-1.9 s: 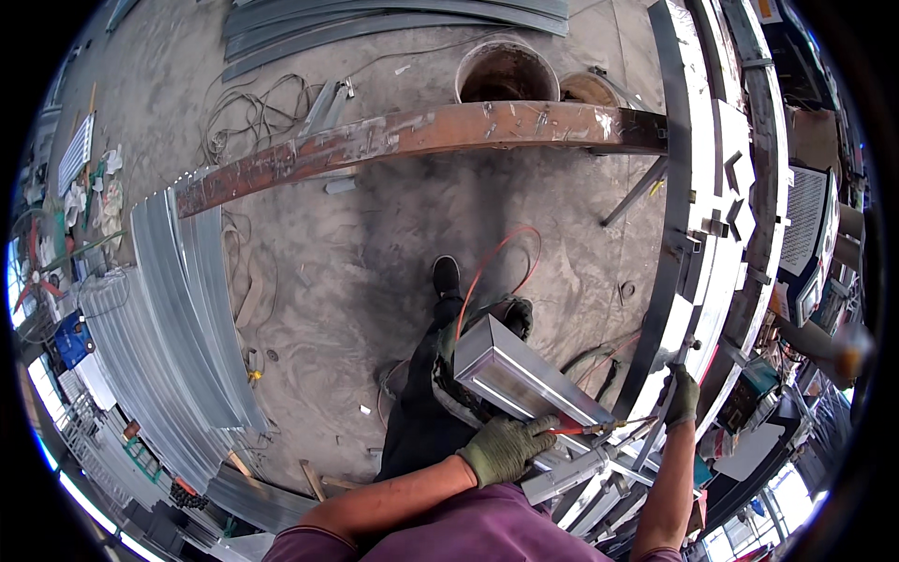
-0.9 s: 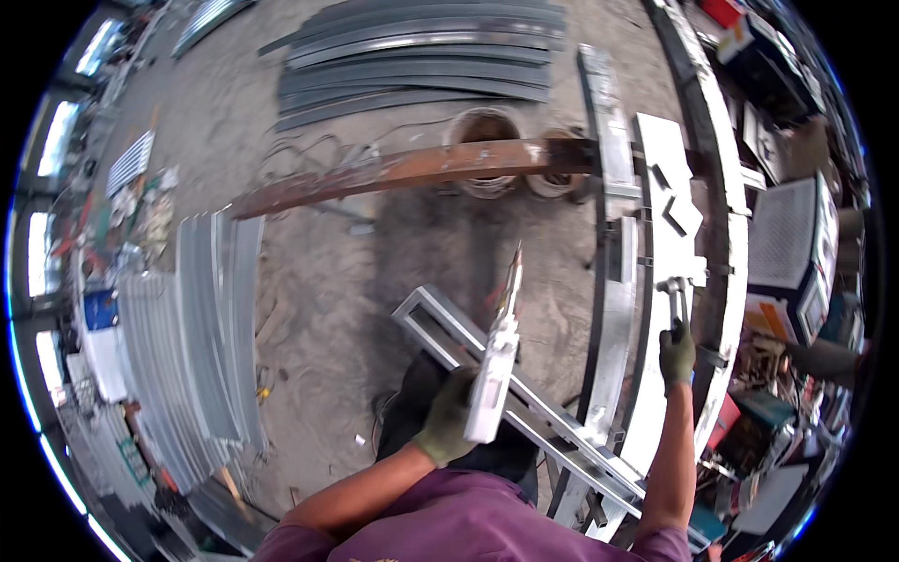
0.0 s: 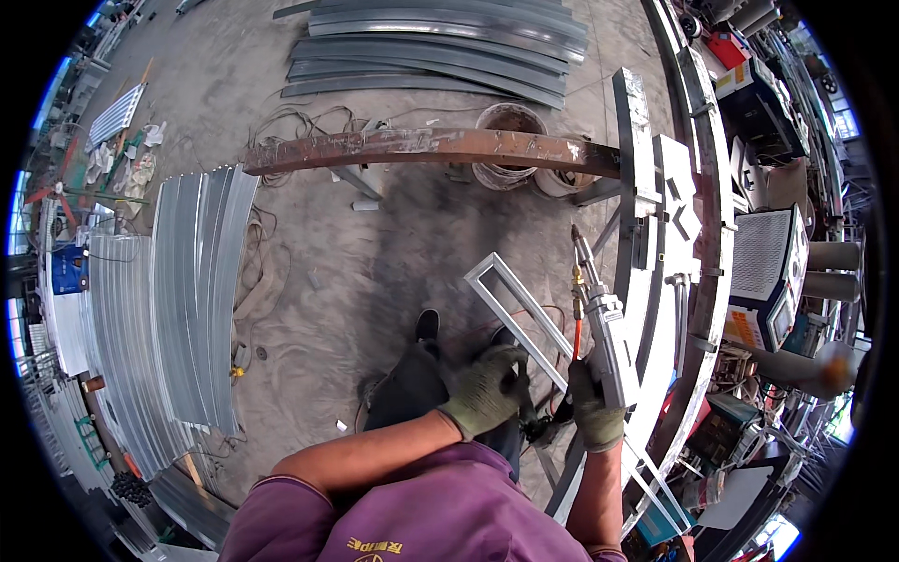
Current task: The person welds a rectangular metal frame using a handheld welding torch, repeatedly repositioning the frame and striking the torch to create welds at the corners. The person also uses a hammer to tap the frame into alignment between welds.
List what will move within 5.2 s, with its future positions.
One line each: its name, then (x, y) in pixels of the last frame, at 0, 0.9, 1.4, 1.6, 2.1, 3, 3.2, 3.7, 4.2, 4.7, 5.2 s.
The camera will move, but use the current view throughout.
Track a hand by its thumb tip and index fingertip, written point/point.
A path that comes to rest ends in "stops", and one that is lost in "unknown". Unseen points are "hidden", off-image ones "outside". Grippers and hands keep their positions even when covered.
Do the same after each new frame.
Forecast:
silver handheld welding torch: (605, 330) (554, 350) (529, 339) (527, 337) (525, 333) (516, 333) (515, 332) (515, 335) (515, 338) (514, 343) (515, 348)
left hand: (529, 383)/(530, 351) (478, 361)/(480, 342) (509, 367)/(522, 357) (513, 363)/(521, 354) (509, 358)/(518, 346) (497, 357)/(512, 343) (496, 356)/(511, 341) (496, 359)/(511, 347) (496, 362)/(512, 349) (495, 366)/(512, 352) (496, 369)/(515, 359)
right hand: (575, 367)/(581, 367) (524, 378)/(534, 374) (504, 372)/(513, 348) (499, 372)/(509, 348) (487, 376)/(503, 349) (489, 373)/(499, 353) (491, 370)/(498, 352) (496, 370)/(501, 351) (494, 373)/(499, 354) (496, 378)/(501, 358) (495, 385)/(501, 364)

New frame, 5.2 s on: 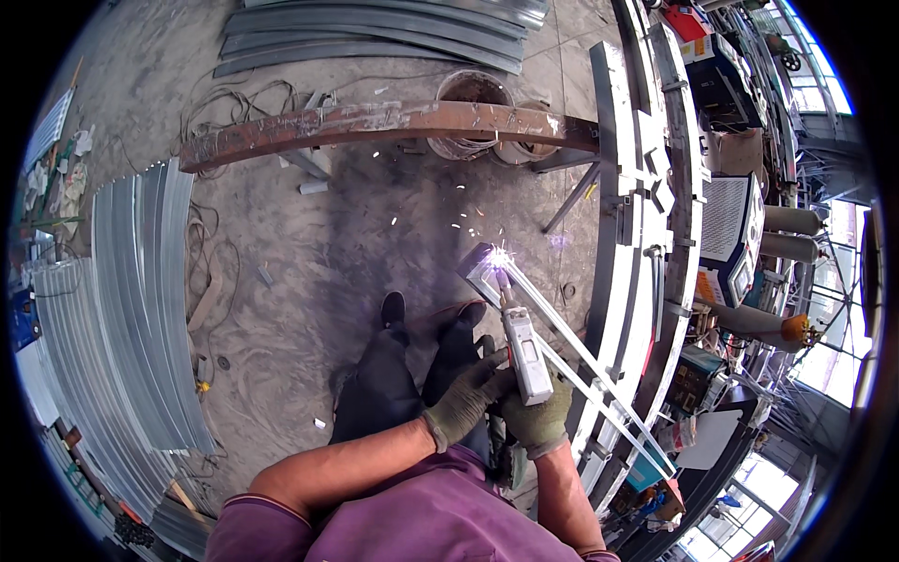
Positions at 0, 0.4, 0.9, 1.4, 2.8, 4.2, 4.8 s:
silver handheld welding torch: (524, 344) (536, 354) (568, 339) (550, 334) (596, 368) (601, 366) (572, 387)
metal-handled hammer: (659, 282) (659, 282) (659, 282) (659, 282) (514, 307) (505, 303) (620, 332)
left hand: (514, 372)/(524, 355) (524, 390)/(529, 367) (545, 425)/(552, 380) (518, 362)/(517, 340) (537, 339)/(544, 340) (547, 347)/(551, 345) (534, 352)/(541, 333)
right hand: (507, 384)/(509, 361) (508, 395)/(515, 380) (524, 380)/(529, 363) (626, 321)/(635, 318) (528, 343)/(521, 341) (523, 338)/(529, 335) (600, 359)/(603, 348)

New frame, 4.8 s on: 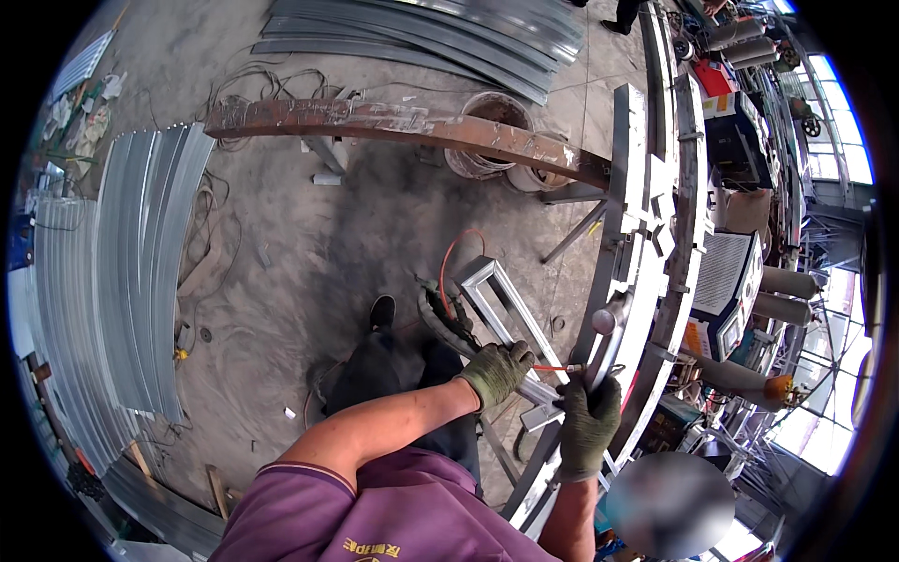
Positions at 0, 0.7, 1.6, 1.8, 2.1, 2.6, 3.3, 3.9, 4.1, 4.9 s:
silver handheld welding torch: (548, 412) (570, 400) (511, 376) (532, 353) (536, 341) (562, 345) (543, 357) (440, 391) (424, 366) (411, 254)
metal-handled hammer: (604, 351) (490, 319) (634, 347) (630, 321) (623, 309) (647, 326) stops
left hand: (515, 372)/(525, 354) (518, 355)/(532, 356) (477, 372)/(494, 346) (489, 362)/(511, 335) (503, 348)/(524, 317) (534, 357)/(561, 329) (471, 358)/(521, 317) (354, 365)/(413, 344) (341, 327)/(402, 312) (334, 228)/(364, 230)
right hand: (580, 382)/(585, 371) (497, 351)/(507, 349) (610, 359)/(613, 357) (611, 336)/(612, 331) (619, 321)/(618, 325) (597, 355)/(596, 355) (484, 345)/(495, 347) (397, 358)/(413, 360) (379, 325)/(397, 328) (380, 200)/(400, 235)

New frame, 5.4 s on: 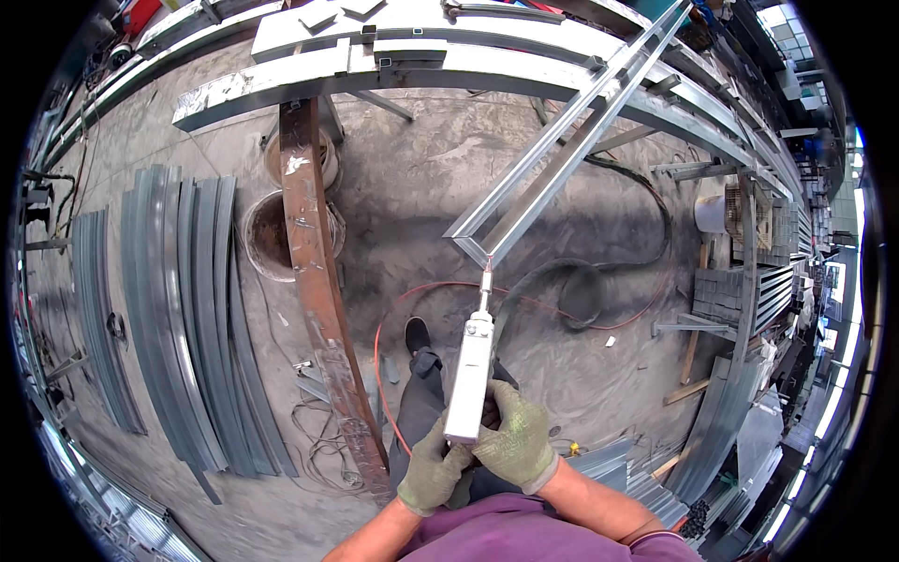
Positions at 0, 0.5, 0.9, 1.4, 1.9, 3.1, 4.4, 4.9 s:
left hand: (472, 443)/(466, 411) (465, 440)/(465, 417) (465, 439)/(467, 422) (465, 439)/(467, 425) (469, 442)/(466, 421) (470, 445)/(471, 437) (469, 450)/(465, 427) (469, 442)/(468, 426)

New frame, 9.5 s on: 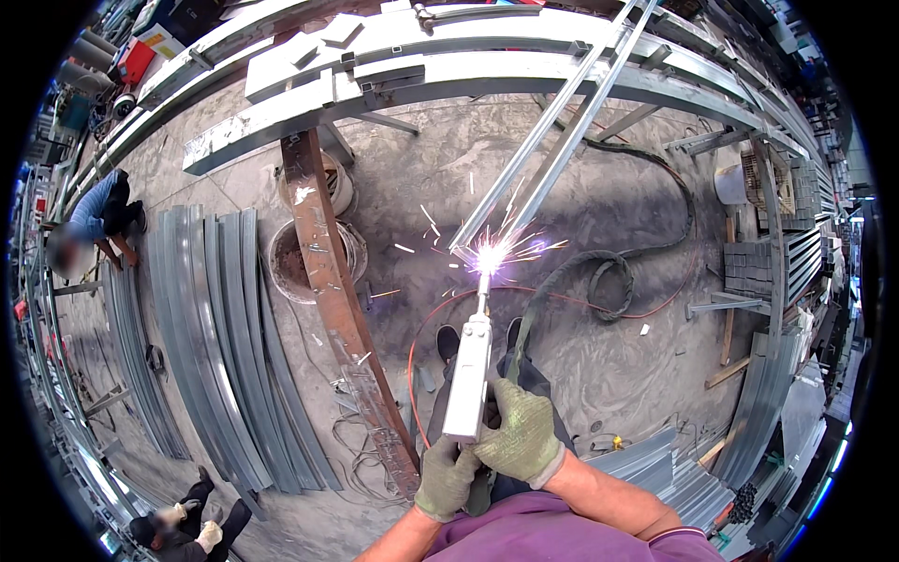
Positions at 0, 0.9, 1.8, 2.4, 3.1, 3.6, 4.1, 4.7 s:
silver handheld welding torch: (469, 367) (472, 375) (493, 391) (495, 383) (492, 375) (490, 377) (492, 381) (491, 388)
left hand: (477, 438)/(484, 438) (478, 445)/(484, 439) (497, 459)/(490, 432) (501, 453)/(488, 421) (502, 449)/(491, 418) (501, 450)/(491, 420) (502, 454)/(491, 424) (499, 457)/(490, 430)
right hand: (459, 423)/(483, 394) (463, 430)/(483, 401) (471, 442)/(494, 412) (475, 441)/(494, 408) (474, 432)/(495, 403) (472, 435)/(497, 407) (474, 438)/(496, 410) (472, 443)/(491, 411)

